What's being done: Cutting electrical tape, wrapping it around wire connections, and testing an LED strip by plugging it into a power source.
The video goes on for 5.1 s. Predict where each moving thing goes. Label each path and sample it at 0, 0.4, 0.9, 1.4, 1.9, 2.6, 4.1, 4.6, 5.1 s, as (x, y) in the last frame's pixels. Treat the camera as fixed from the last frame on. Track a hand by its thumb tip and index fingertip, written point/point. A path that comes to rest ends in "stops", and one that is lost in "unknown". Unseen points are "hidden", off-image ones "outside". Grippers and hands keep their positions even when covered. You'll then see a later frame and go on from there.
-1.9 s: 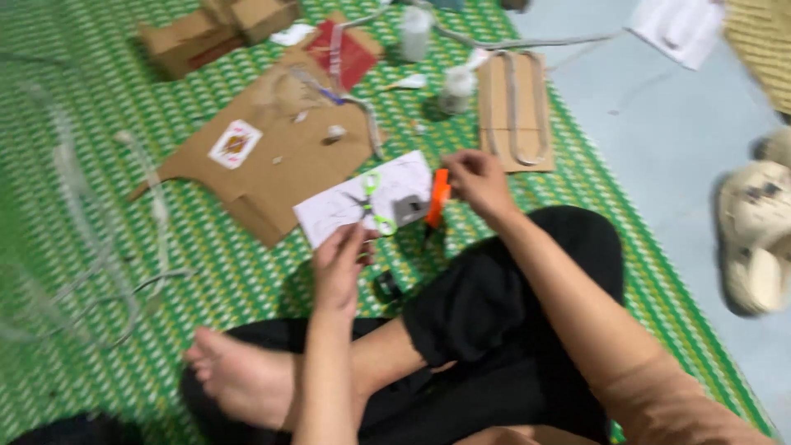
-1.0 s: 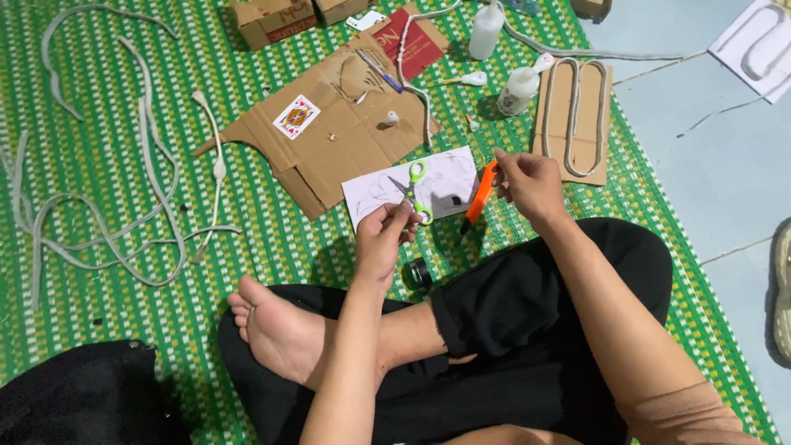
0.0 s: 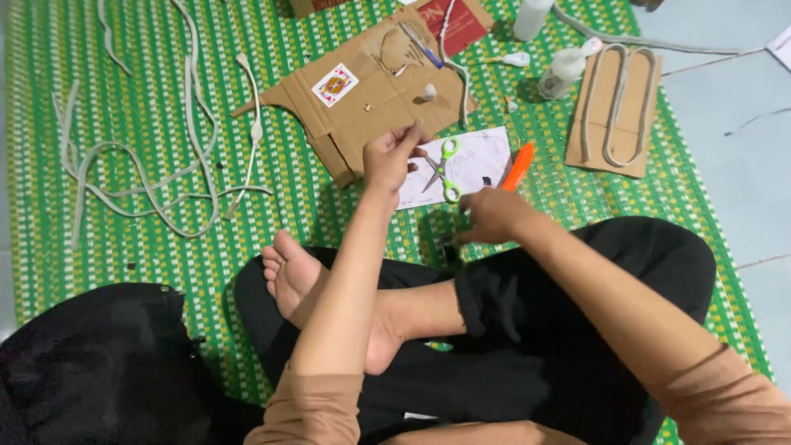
black electrical tape roll: (447, 253) (421, 211) (445, 78) (432, 77) (316, 100) (305, 113) stops
green-handled scissors: (441, 171) (441, 171) (441, 171) (441, 171) (441, 171) (446, 175) (435, 178) (437, 164) (454, 137)
white LED strip: (205, 230) (205, 230) (205, 230) (205, 230) (205, 230) (205, 230) (205, 230) (205, 230) (185, 107)
left hand: (420, 125)/(419, 135) (431, 78)/(425, 85) (447, 75)/(443, 91) (432, 68)/(438, 76) (330, 117)/(301, 77) (433, 154)/(436, 134) (420, 126)/(424, 108) (263, 69)/(248, 58) (185, 46)/(187, 53)
right hand: (461, 237)/(466, 214) (422, 213)/(409, 196) (446, 91)/(463, 44) (436, 95)/(455, 29) (475, 128)/(481, 130) (466, 137)/(463, 123) (452, 166)/(454, 144) (446, 142)/(444, 128) (452, 116)/(447, 106)

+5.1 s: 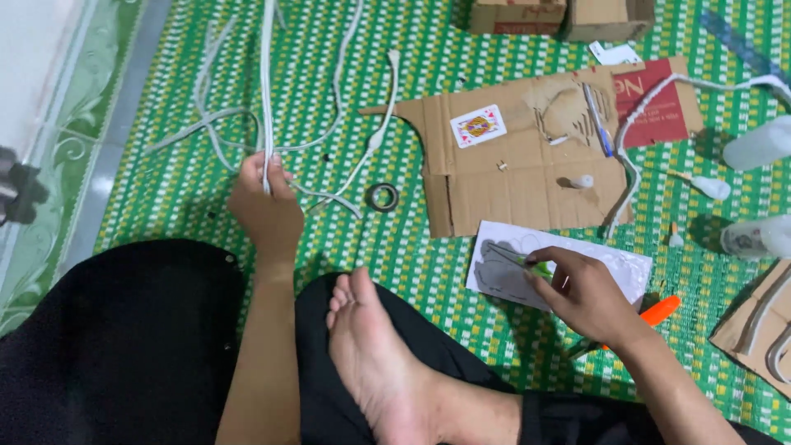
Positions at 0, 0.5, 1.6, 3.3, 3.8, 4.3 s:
white LED strip: (267, 179) (413, 430) outside (642, 439) (640, 426) (527, 313)
left hand: (276, 156)/(276, 160) outside/(406, 444) outside unknown
right hand: (535, 275)/(532, 258) (572, 420)/(547, 411) outside outside outside outside

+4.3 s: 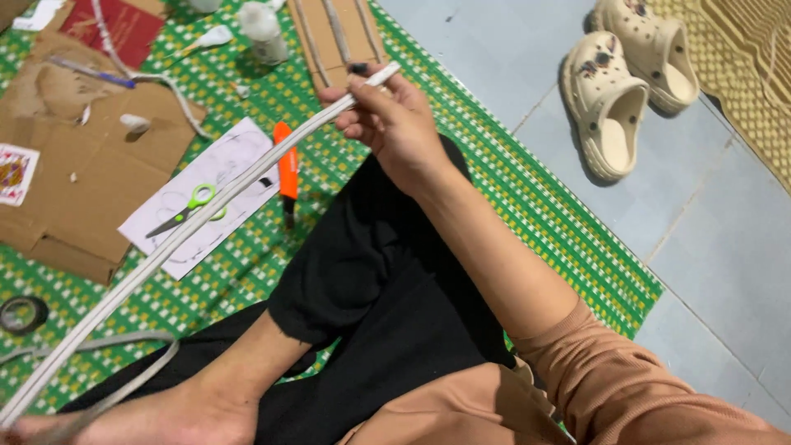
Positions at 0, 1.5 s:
white LED strip: (105, 307) outside
left hand: outside/(9, 389) outside
right hand: (360, 85)/(353, 71) (326, 81)/(304, 59)

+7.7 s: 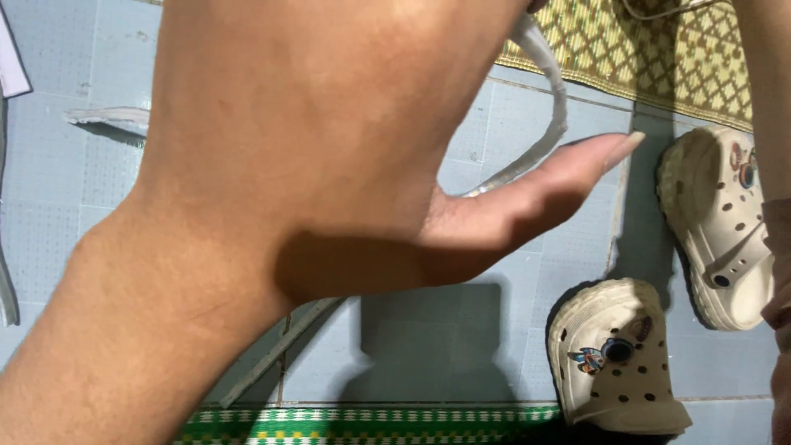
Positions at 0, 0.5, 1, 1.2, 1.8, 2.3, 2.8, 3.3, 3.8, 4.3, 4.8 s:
white LED strip: (559, 105) (591, 130) (601, 135) (621, 145) (617, 148) (636, 148) (672, 168) (641, 318) hidden hidden hidden
white power strip with charger: hidden hidden outside (617, 5) (546, 39) (544, 32) (565, 20) (579, 5) outside hidden hidden
left hand: (520, 196)/(467, 135) (623, 164)/(546, 73) (662, 185)/(557, 86) (669, 203)/(579, 58) (617, 213)/(577, 95) (631, 209)/(605, 86) (599, 216)/(602, 115) (514, 349)/(535, 296) unknown

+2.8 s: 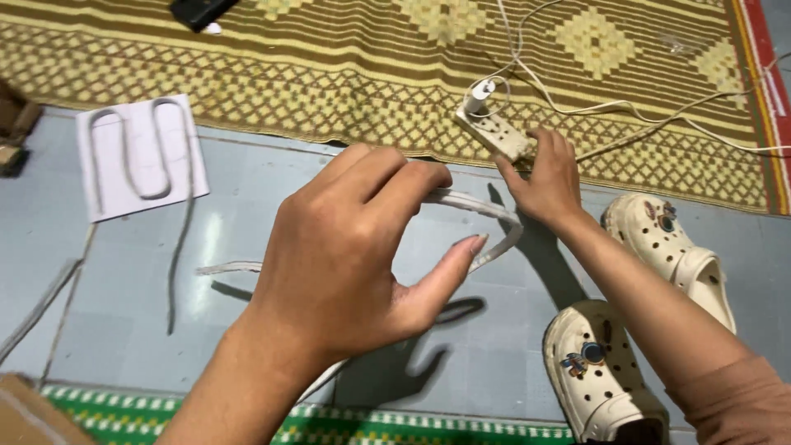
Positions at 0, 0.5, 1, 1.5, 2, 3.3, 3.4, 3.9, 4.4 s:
white LED strip: (482, 206) (475, 274) (491, 328) hidden hidden outside outside outside outside
white power strip with charger: (494, 131) (504, 120) (578, 174) hidden hidden hidden hidden hidden hidden
left hand: (462, 234)/(442, 188) (424, 304)/(425, 270) outside unknown
right hand: (498, 160)/(532, 132) (504, 152)/(533, 117) (604, 237)/(536, 323) unknown

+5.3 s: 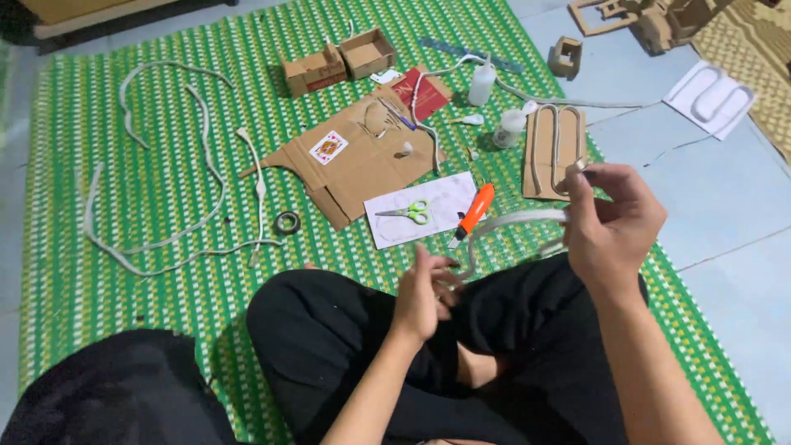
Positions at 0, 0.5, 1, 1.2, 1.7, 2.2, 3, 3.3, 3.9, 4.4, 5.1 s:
white LED strip: (538, 215) (553, 250) (531, 280) (529, 293) (477, 283) (435, 294) (400, 293) (410, 293) (462, 226) (447, 274) (442, 264)
small white pin connector: (580, 166) (607, 211) (592, 241) (573, 251) (548, 200) (496, 179) (436, 258) (434, 255) (450, 249) (467, 244) (594, 239)
small piece of black tape: (591, 174) (618, 222) hidden hidden hidden hidden hidden hidden hidden hidden hidden
left hand: (415, 246)/(459, 265) (413, 263)/(458, 277) (273, 220)/(318, 210) (261, 205)/(291, 188) (284, 241)/(332, 261) (379, 280)/(389, 276) (378, 246)/(380, 249) (419, 255)/(397, 230) (433, 256)/(423, 247) (453, 243)/(431, 226) (589, 249)/(588, 225)
right hand: (575, 179)/(584, 176) (597, 219)/(610, 218) (589, 248)/(594, 245) (572, 261)/(577, 256) (546, 213)/(552, 210) (492, 191)/(496, 187) (439, 274)/(442, 265) (438, 269)/(441, 261) (455, 254)/(433, 259) (476, 236)/(465, 254) (604, 240)/(587, 243)

